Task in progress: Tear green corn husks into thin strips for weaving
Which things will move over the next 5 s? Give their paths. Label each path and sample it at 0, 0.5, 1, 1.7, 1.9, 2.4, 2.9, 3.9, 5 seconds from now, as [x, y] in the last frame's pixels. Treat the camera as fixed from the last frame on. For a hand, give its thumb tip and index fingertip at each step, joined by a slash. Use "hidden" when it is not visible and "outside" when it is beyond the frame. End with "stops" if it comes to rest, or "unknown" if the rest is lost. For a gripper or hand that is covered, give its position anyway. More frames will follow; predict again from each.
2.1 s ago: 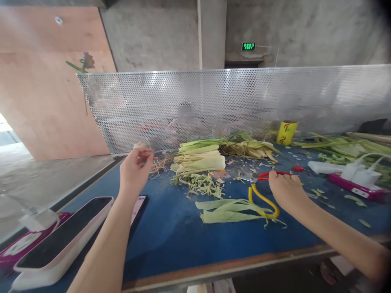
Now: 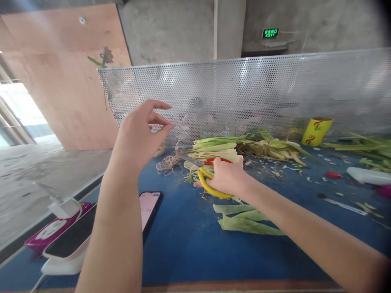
scissors with red and yellow handles: [206, 171] [204, 172] [215, 170] [200, 170] [200, 169] [187, 168] [202, 161] [233, 177] [230, 179]
short piece of twine: [180, 132] [181, 133] [182, 132] [189, 134] [190, 135] [168, 141] [165, 139] [192, 156] [191, 158]
left hand: [170, 126]/[169, 111] [172, 127]/[172, 115] [173, 127]/[172, 116] [182, 128]/[180, 118] [181, 129]/[181, 118] [162, 126]/[161, 114] [151, 126]/[147, 116] [182, 141]/[189, 127] [180, 142]/[187, 128]
right hand: [202, 181]/[215, 173] [199, 180]/[213, 170] [208, 176]/[224, 168] [193, 179]/[209, 174] [192, 176]/[211, 182] [182, 171]/[195, 173] [195, 168]/[209, 167] [231, 188]/[239, 185] [227, 191]/[236, 185]

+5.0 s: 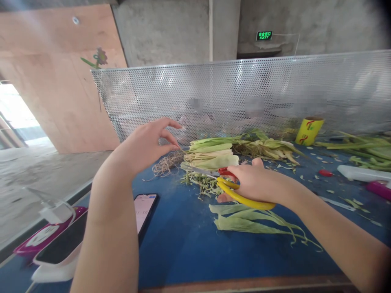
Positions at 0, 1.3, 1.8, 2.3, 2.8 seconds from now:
scissors with red and yellow handles: [225, 179] [217, 188] stops
short piece of twine: [185, 160] [182, 175] [187, 177] stops
left hand: [174, 144]/[181, 130] [170, 150]/[175, 138] [173, 152]/[177, 143] [171, 153]/[176, 145] [174, 155]/[179, 147]
right hand: [221, 191]/[231, 185] [212, 198]/[226, 196] [213, 204]/[227, 190] [214, 203]/[229, 194] [211, 203]/[227, 195]

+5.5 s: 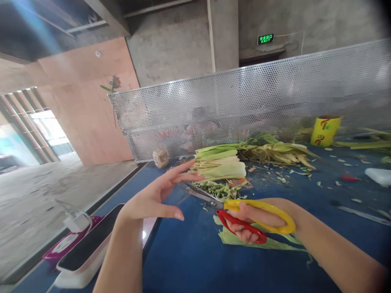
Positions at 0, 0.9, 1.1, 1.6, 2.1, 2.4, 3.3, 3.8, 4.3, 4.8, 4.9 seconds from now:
scissors with red and yellow handles: [235, 211] [234, 211] [234, 211] [233, 211] [229, 218] [231, 215] [241, 187] [237, 188] [267, 161] [296, 196] [303, 199]
short piece of twine: hidden hidden [195, 189] [198, 194] [194, 201] [194, 197] [192, 196] [191, 195] [193, 201] stops
left hand: [185, 218]/[196, 163] [199, 204]/[195, 160] [203, 208]/[212, 175] [208, 208]/[219, 207] [205, 211]/[208, 224] [205, 211]/[203, 226] [201, 208]/[213, 200] [203, 211]/[191, 198] [190, 194]/[189, 186] [213, 190]/[206, 192] [225, 204]/[213, 210]
right hand: [233, 202]/[243, 228] [247, 189]/[242, 240] [247, 188]/[242, 239] [246, 186]/[242, 242] [245, 189]/[240, 246] [246, 188]/[239, 244] [259, 168]/[245, 213] [222, 178]/[232, 201] [255, 168]/[269, 176] [287, 198]/[289, 196] [263, 203]/[266, 200]

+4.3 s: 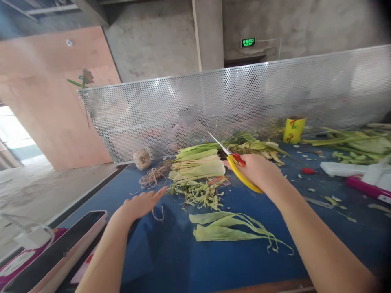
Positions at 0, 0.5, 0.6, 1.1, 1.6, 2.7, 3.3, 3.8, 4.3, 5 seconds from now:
scissors with red and yellow handles: [235, 162] [261, 192] [265, 195] stops
bunch of green corn husk strips: [223, 227] [223, 227] [223, 227] [208, 226] [215, 223] [222, 215] [209, 217] [203, 216] [204, 217] [207, 217]
left hand: [165, 197]/[167, 188] [187, 192]/[182, 194] [197, 205]/[188, 212] [191, 217]/[192, 215] [190, 203]/[191, 203] [206, 195]/[203, 188] [195, 184]/[193, 184] [195, 182]/[191, 185] [194, 183]/[187, 188] [188, 181]/[183, 187]
right hand: [227, 168]/[240, 175] [255, 194]/[258, 192] [234, 200]/[238, 197] [208, 232]/[206, 224] [211, 228]/[210, 227] [207, 194]/[208, 200] [206, 203]/[205, 204] [202, 203]/[206, 203] [201, 213]/[195, 207] [195, 215]/[194, 209]

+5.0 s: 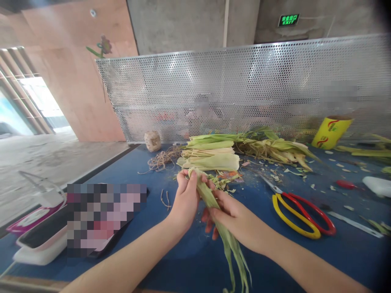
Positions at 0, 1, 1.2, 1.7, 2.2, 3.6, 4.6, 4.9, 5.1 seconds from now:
short piece of twine: [166, 201] [166, 201] [166, 201] [166, 201] [166, 201] [206, 182] hidden hidden hidden
bunch of green corn husk strips: [218, 215] [219, 170] [211, 166] [188, 166] [146, 147] [188, 174] [211, 169] [226, 170] [236, 166]
left hand: [200, 171]/[193, 176] [199, 168]/[200, 160] [212, 183]/[223, 182] [195, 171]/[204, 174] [156, 152]/[163, 150] [195, 178]/[202, 184] [217, 178]/[224, 185] [219, 166]/[228, 171] [220, 185]/[223, 184]
right hand: [204, 210]/[202, 203] [218, 180]/[221, 191] [211, 175]/[214, 185] [196, 182]/[193, 193] [171, 203]/[170, 200] [216, 193]/[221, 189] [201, 208]/[198, 210] [207, 192]/[205, 198] [218, 175]/[215, 180]

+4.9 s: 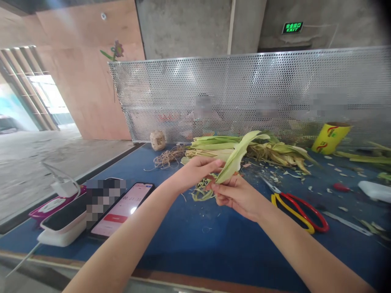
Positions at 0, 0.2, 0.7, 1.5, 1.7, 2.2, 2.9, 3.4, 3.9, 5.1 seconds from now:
bunch of green corn husk strips: [229, 167] [238, 164] [237, 165] [235, 168] [237, 169] [234, 172] [244, 167] [249, 174] [251, 173] [257, 194]
left hand: [222, 163]/[230, 168] [223, 180]/[225, 181] [230, 194]/[235, 191] [215, 176]/[224, 176] [215, 175]/[222, 176] [214, 170]/[215, 173] [207, 169]/[215, 168] [207, 166]/[213, 164] [211, 172]/[216, 171] [215, 175]/[211, 177]
right hand: [212, 185]/[210, 191] [222, 170]/[219, 176] [227, 167]/[220, 169] [221, 172]/[219, 173] [221, 173]/[220, 170] [221, 171]/[219, 176] [228, 165]/[222, 162] [222, 168]/[218, 172] [222, 170]/[216, 164] [224, 179]/[220, 168]

